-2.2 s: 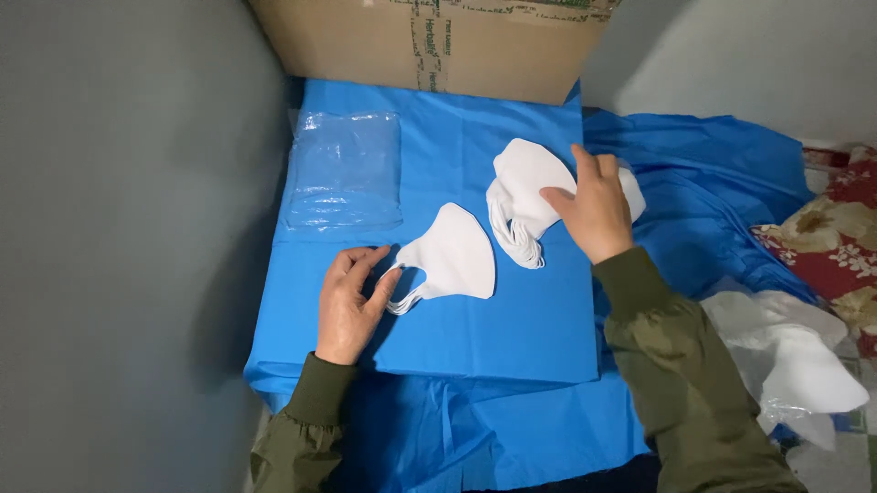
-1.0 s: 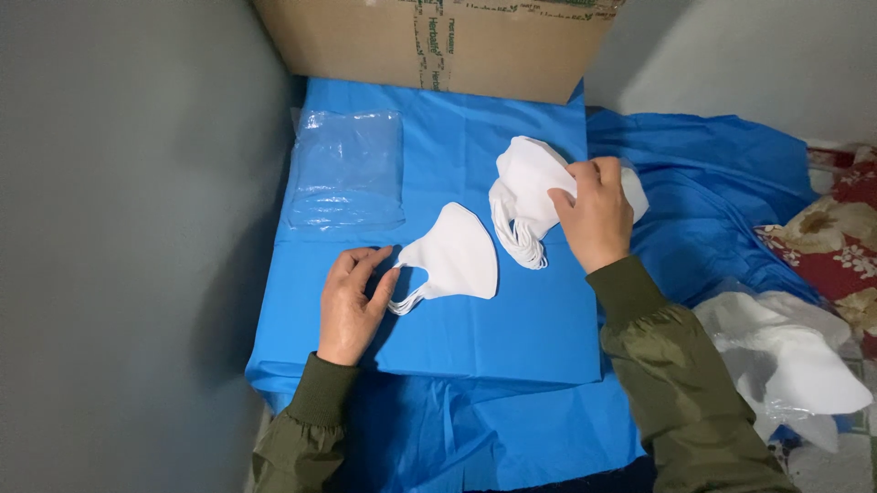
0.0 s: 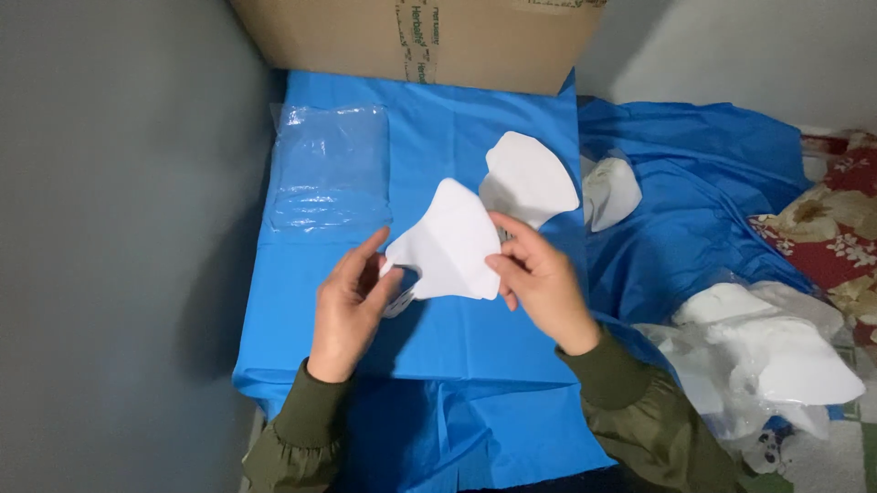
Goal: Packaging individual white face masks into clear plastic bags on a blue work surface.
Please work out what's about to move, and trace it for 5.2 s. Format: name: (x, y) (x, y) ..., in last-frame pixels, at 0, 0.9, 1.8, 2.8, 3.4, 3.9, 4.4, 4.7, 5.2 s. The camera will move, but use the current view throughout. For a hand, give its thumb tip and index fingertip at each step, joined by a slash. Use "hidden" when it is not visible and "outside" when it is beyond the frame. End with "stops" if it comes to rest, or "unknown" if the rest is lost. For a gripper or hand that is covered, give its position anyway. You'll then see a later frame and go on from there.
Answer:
white face mask: (529, 178) (529, 178) (525, 174) (441, 246) (440, 257) stops
left hand: (398, 274)/(383, 232) (388, 277)/(377, 250) (385, 269)/(373, 245) (408, 282)/(378, 228) (380, 285)/(381, 260) (388, 279)/(374, 252) stops
right hand: (493, 259)/(490, 219) (476, 267)/(466, 249) (541, 191)/(562, 156) (489, 255)/(480, 225) (478, 263)/(465, 239) (513, 239)/(506, 214) (547, 198)/(576, 163) (547, 201)/(572, 166) (555, 196)/(556, 188)

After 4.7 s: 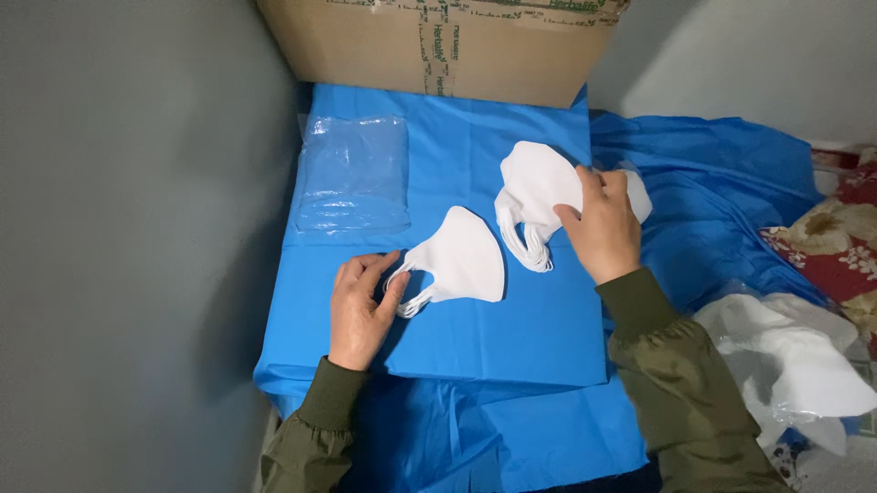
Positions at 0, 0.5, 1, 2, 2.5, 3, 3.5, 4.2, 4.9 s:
white face mask: (541, 183) (529, 181) (461, 245) (464, 258) (464, 258) (464, 258) hidden hidden hidden
white face mask: hidden hidden (542, 185) (542, 185) (542, 185) (541, 183) (469, 242) (457, 257) (463, 258)
left hand: (405, 272)/(398, 254) (403, 273)/(393, 251) (409, 275)/(400, 235) (403, 275)/(390, 252) (400, 272)/(392, 251) (399, 270)/(393, 250) (421, 283)/(390, 224) (400, 281)/(397, 256) (402, 278)/(387, 252)
right hand: (560, 205)/(584, 171) (568, 199)/(569, 191) (505, 265)/(504, 225) (525, 248)/(519, 230) (552, 202)/(581, 164) (564, 195)/(574, 183) (516, 245)/(512, 224) (498, 260)/(479, 239) (535, 235)/(530, 210)

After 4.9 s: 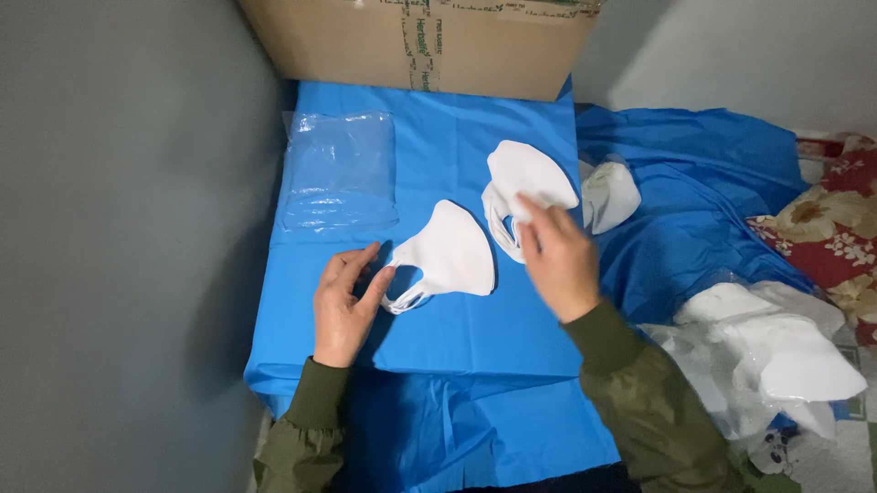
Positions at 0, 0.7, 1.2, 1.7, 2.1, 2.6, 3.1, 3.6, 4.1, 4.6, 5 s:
white face mask: (530, 179) (528, 180) (513, 184) (449, 241) (445, 252) (446, 262) stops
left hand: (392, 273)/(377, 248) (391, 269)/(381, 249) (387, 268)/(377, 245) (391, 272)/(379, 233) (397, 280)/(386, 252) (402, 288)/(382, 262) stops
right hand: (522, 227)/(516, 203) (545, 192)/(567, 164) (550, 184)/(550, 180) (490, 252)/(487, 212) (482, 264)/(471, 240) (485, 263)/(470, 249) stops

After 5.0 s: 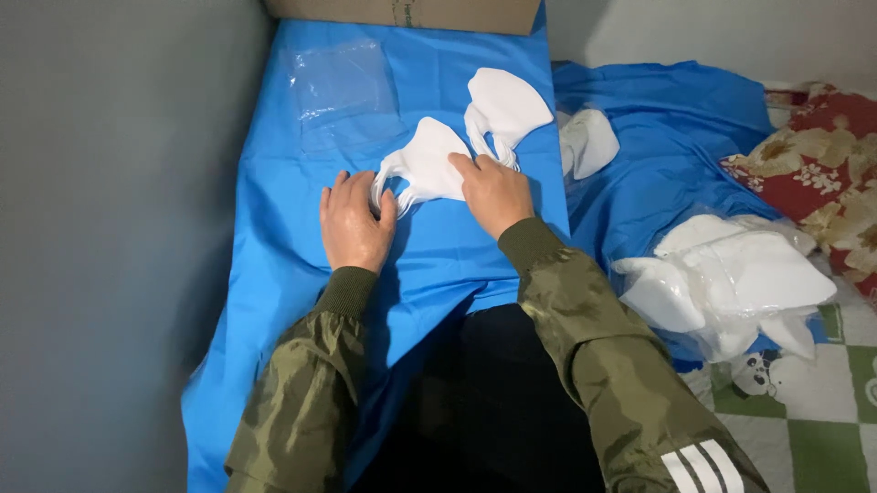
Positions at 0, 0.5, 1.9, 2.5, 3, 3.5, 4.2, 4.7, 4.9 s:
white face mask: (508, 107) (508, 107) (508, 107) (508, 107) (505, 92) (452, 75) (421, 133) (417, 118) (414, 124)
left hand: (388, 193)/(372, 177) (388, 195)/(372, 178) (368, 193)/(372, 180) (374, 185)/(363, 160) (373, 183)/(362, 158) (398, 157)/(364, 103) (394, 176)/(358, 133) (371, 182)/(363, 170) (373, 196)/(366, 175)
right hand: (472, 173)/(454, 158) (472, 173)/(453, 156) (450, 202)/(449, 165) (516, 114)/(542, 69) (520, 117)/(534, 78) (505, 103)/(505, 82) (467, 165)/(462, 129) (466, 168)/(461, 127) (463, 170)/(454, 137)

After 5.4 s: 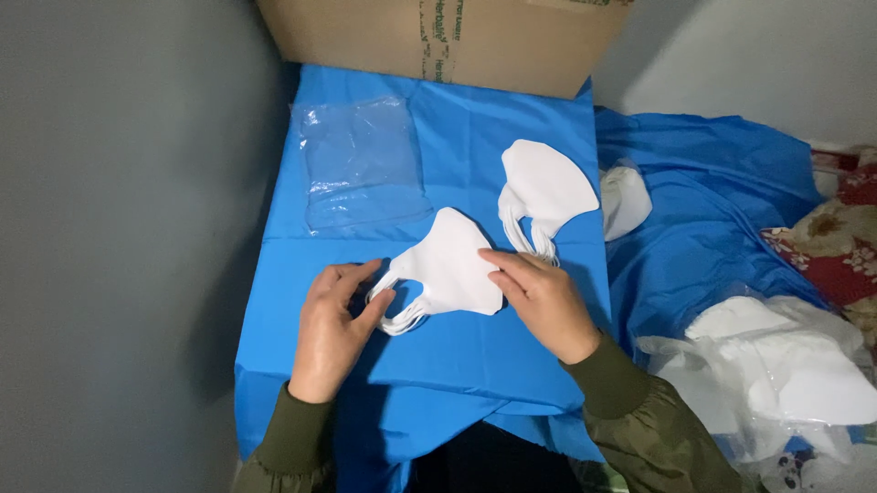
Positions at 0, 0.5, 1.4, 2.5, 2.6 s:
white face mask: (452, 266) (464, 280) (464, 280) hidden hidden
white face mask: (547, 185) (547, 185) (501, 218) (457, 263) (459, 263)
left hand: (388, 295)/(378, 266) (387, 287)/(373, 260) (403, 295)/(360, 226) (391, 300)/(368, 259) (388, 329)/(357, 288)
right hand: (496, 272)/(481, 251) (556, 196)/(586, 148) (555, 229)/(552, 202) (502, 275)/(492, 251) (536, 316)/(532, 289)

